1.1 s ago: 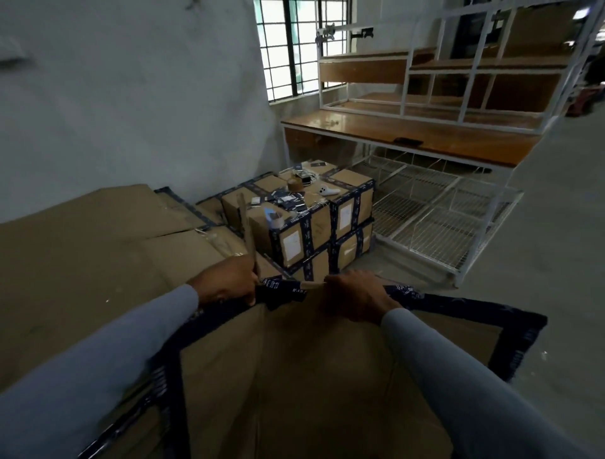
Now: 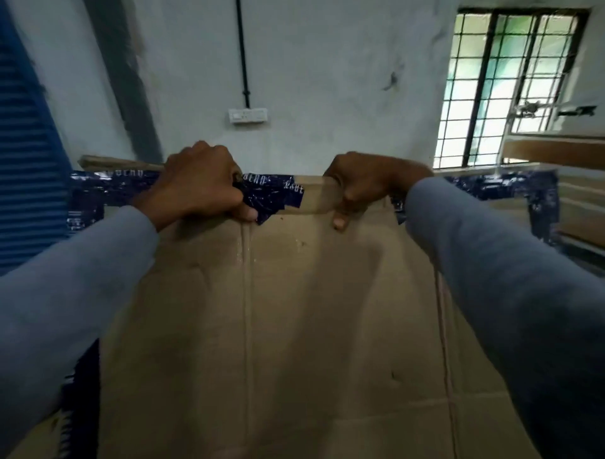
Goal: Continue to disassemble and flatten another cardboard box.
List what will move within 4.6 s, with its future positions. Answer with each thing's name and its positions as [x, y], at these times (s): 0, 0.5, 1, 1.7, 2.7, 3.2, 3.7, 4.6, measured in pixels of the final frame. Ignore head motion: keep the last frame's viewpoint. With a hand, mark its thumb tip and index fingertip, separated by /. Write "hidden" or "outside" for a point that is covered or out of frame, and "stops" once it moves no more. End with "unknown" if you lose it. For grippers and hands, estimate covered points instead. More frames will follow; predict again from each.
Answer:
flattened cardboard box with blue tape: [302, 331] [216, 255] [222, 246] [199, 255] [211, 276] [200, 274] [224, 292] [215, 311]
left hand: [261, 218]/[234, 202] [172, 153]/[154, 151] [193, 203]/[185, 198] [213, 244]/[215, 226] [239, 278]/[228, 257] [234, 279]/[220, 253] [256, 322]/[247, 306] [224, 451]/[214, 406]
right hand: [334, 231]/[335, 206] [218, 166]/[228, 151] [205, 207]/[214, 203] [225, 224]/[239, 226] unknown

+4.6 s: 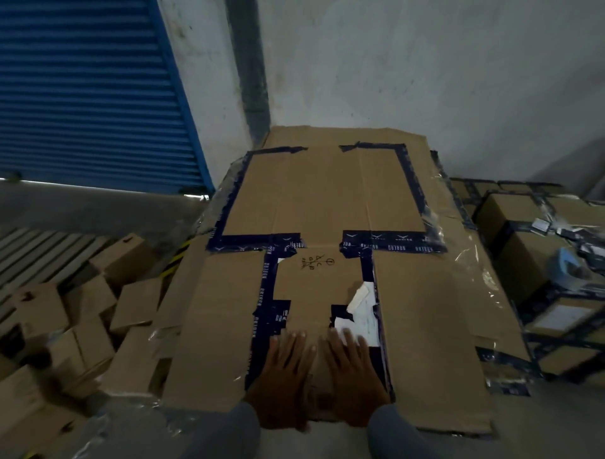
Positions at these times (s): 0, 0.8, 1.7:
flattened cardboard box with blue tape: [321, 256] [321, 219] [332, 191]
left hand: [320, 421]/[308, 358] [319, 324]/[327, 282] [320, 280]/[326, 252]
right hand: [309, 391]/[329, 352] [338, 318]/[348, 286] [349, 280]/[354, 255]

